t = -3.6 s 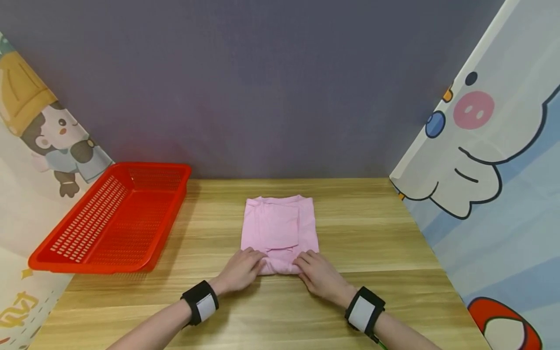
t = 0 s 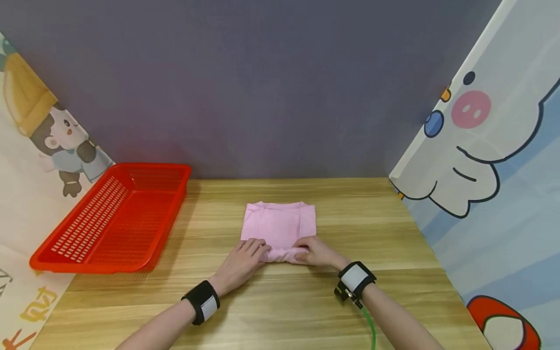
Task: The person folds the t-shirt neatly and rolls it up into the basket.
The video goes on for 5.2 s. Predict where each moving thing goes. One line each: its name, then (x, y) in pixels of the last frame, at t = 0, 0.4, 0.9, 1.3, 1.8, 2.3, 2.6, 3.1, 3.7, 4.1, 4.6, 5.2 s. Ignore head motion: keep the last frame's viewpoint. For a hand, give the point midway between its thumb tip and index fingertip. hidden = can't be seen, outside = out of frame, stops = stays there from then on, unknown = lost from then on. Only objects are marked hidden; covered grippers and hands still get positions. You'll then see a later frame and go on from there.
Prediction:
left hand: (269, 257) (270, 257) (268, 253) (270, 254) (267, 254) (267, 250) (266, 246) (267, 247) (266, 243) (267, 240) stops
right hand: (297, 257) (297, 258) (293, 257) (293, 257) (294, 254) (294, 252) (294, 248) (294, 247) (294, 245) (294, 242) stops

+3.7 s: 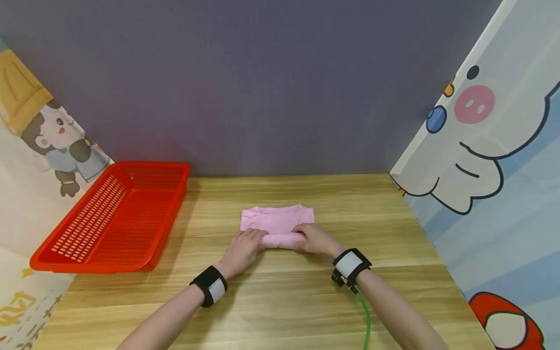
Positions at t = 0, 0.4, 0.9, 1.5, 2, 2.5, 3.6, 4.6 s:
left hand: (268, 241) (268, 238) (267, 238) (266, 236) (267, 230) (266, 233) (265, 226) (264, 217)
right hand: (295, 243) (295, 240) (295, 239) (295, 238) (294, 231) (293, 230) (292, 225) (291, 221)

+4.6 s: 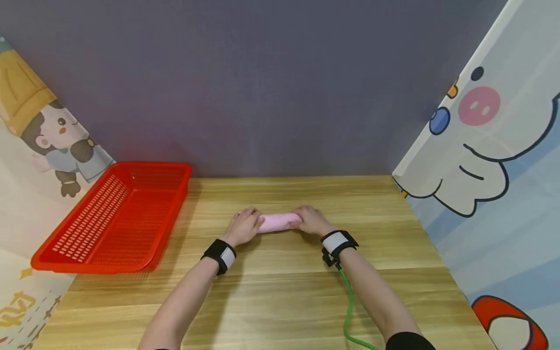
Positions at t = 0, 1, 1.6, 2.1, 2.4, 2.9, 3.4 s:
pink t-shirt: (278, 223) (275, 225) (279, 230) (279, 231) (277, 232) (265, 229) hidden
left hand: (266, 218) (267, 225) (270, 239) (273, 244) (272, 245) (260, 240) unknown
right hand: (292, 223) (295, 214) (298, 214) (291, 207) (286, 206) (272, 200) unknown

